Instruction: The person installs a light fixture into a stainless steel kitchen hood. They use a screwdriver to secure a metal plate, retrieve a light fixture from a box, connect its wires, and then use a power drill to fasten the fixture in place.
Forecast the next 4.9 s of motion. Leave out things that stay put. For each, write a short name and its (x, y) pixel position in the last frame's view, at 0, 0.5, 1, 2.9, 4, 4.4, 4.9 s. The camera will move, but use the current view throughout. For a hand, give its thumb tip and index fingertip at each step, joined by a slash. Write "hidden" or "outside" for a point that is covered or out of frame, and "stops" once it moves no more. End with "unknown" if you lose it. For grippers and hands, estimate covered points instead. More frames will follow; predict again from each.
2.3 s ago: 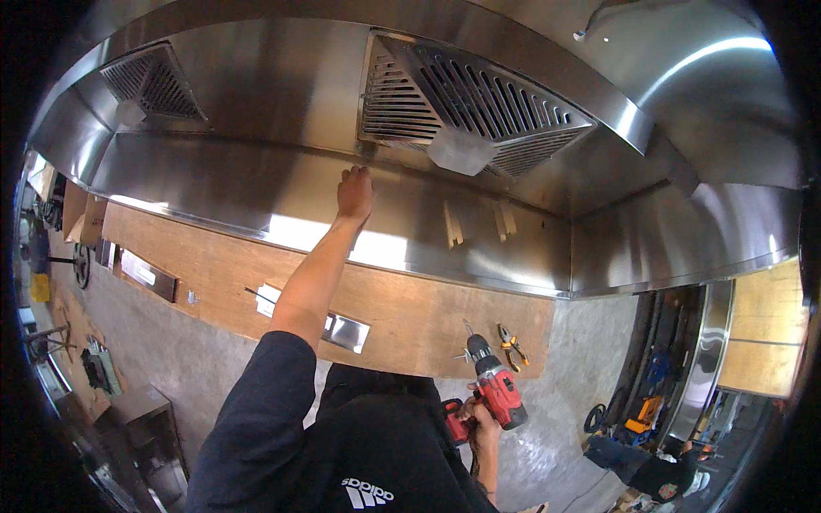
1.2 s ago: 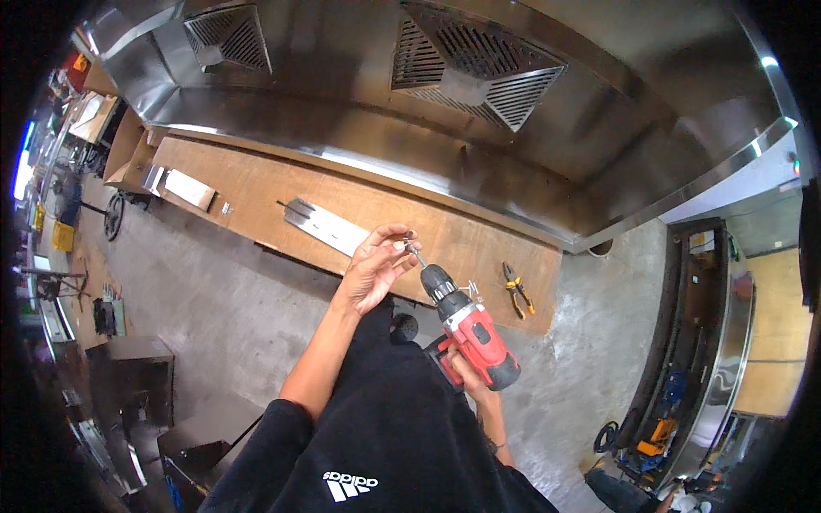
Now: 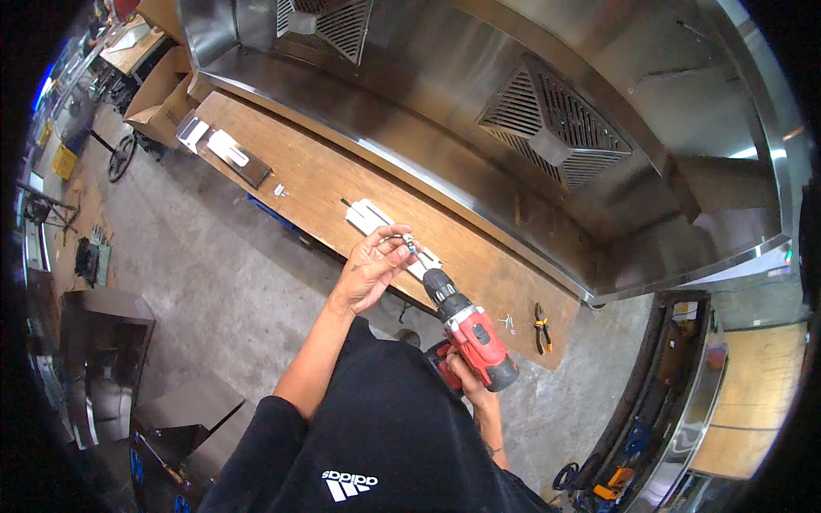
red and black cordless drill: (473, 335) (465, 295) (476, 250) (644, 90) (649, 77) (631, 55) (639, 58)
small metal clip with screw: (409, 242) (406, 193) (412, 136) (705, 45) (740, 81) (745, 86) (744, 80)
left hand: (402, 252)/(406, 228) (397, 198)/(408, 180) (413, 149)/(427, 136) (700, 50)/(701, 42) (728, 84)/(736, 74) (731, 90)/(742, 78) (728, 89)/(738, 65)
right hand: (449, 359)/(449, 354) (437, 316)/(439, 306) (444, 274)/(442, 256) (636, 99)/(629, 70) (648, 90)/(654, 61) (631, 71)/(626, 57) (641, 82)/(638, 67)

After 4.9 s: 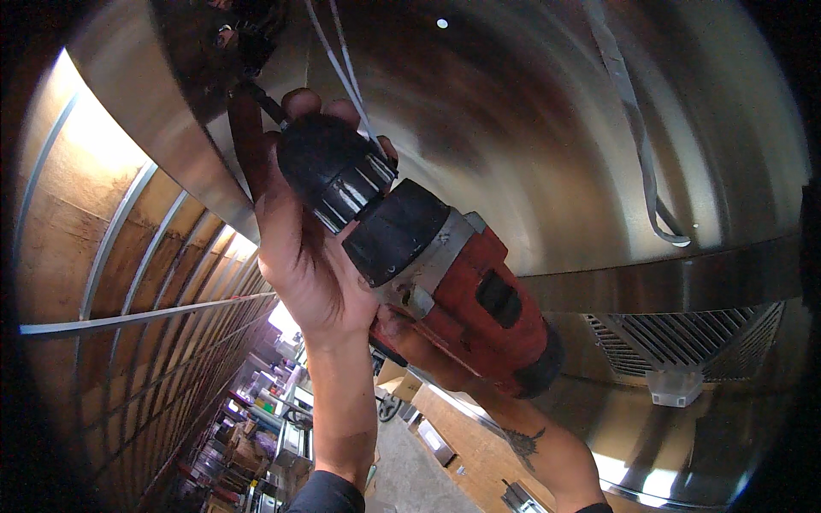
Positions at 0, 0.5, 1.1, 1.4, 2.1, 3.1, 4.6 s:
red and black cordless drill: (434, 265) (425, 273) (423, 274) (422, 270) (425, 272) (415, 291) (393, 303)
small metal clip with screw: (239, 87) (236, 89) (247, 88) (244, 85) (250, 82) (244, 106) (223, 102)
left hand: (254, 188)/(249, 104) (254, 184)/(252, 101) (257, 179)/(255, 99) (258, 175)/(261, 95) (256, 169)/(262, 95) (248, 174)/(246, 105) (220, 191)/(224, 116)
right hand: (383, 344)/(381, 323) (382, 350)/(380, 326) (384, 352)/(381, 325) (382, 349)/(381, 321) (382, 349)/(380, 320) (371, 335)/(371, 302) (364, 330)/(364, 294)

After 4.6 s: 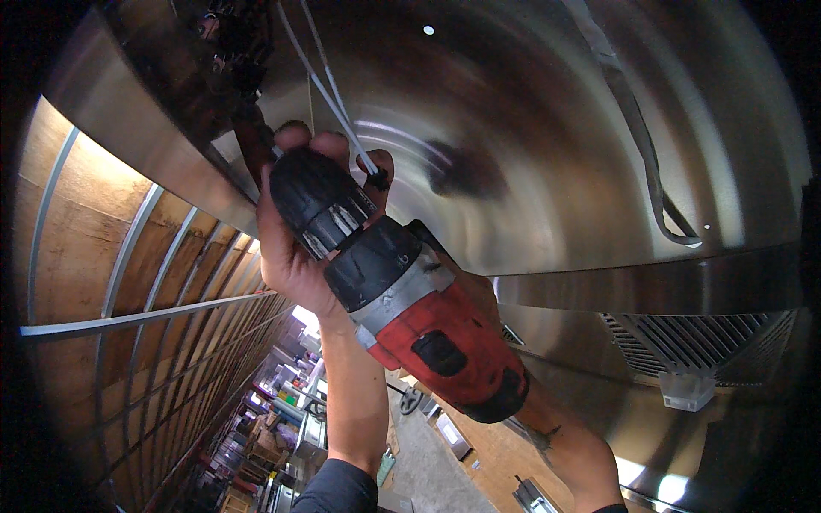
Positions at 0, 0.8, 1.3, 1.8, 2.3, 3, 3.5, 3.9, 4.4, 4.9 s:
red and black cordless drill: (404, 298) (411, 296) (405, 253) (432, 271) (444, 276) (447, 268) (449, 266) (449, 271) (458, 264) (457, 260)
small metal clip with screw: (241, 113) (240, 112) (228, 82) (228, 82) (238, 94) (233, 93) (240, 95) (236, 98) stops
left hand: (243, 198)/(243, 131) (244, 201)/(248, 124) (225, 251)/(196, 213) (241, 132)/(199, 102) (240, 122)/(211, 102) (234, 119)/(204, 103) (240, 131)/(216, 116) (234, 129)/(210, 110) (263, 152)/(224, 124) (261, 151)/(218, 116)
right hand: (377, 322)/(377, 289) (383, 313)/(381, 277) (380, 290)/(372, 243) (395, 345)/(403, 282) (402, 345)/(407, 287) (403, 339)/(404, 287) (414, 336)/(414, 291) (416, 340)/(414, 299) (425, 337)/(422, 301) (427, 337)/(424, 302)

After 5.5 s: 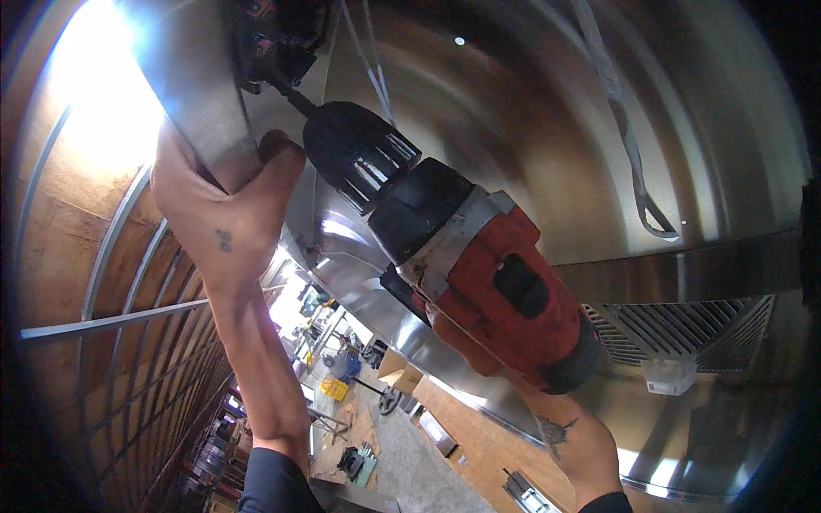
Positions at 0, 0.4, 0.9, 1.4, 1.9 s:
red and black cordless drill: (462, 248) (470, 245) (493, 261) (490, 295) (480, 363)
left hand: (284, 144)/(233, 101) (284, 147)/(239, 113) (279, 136)/(222, 106) (279, 128)/(225, 99) (275, 131)/(215, 97)
right hand: (432, 320)/(426, 292) (433, 320)/(425, 296) (440, 333)/(427, 291) (428, 361)/(432, 315) (457, 420)/(465, 393)

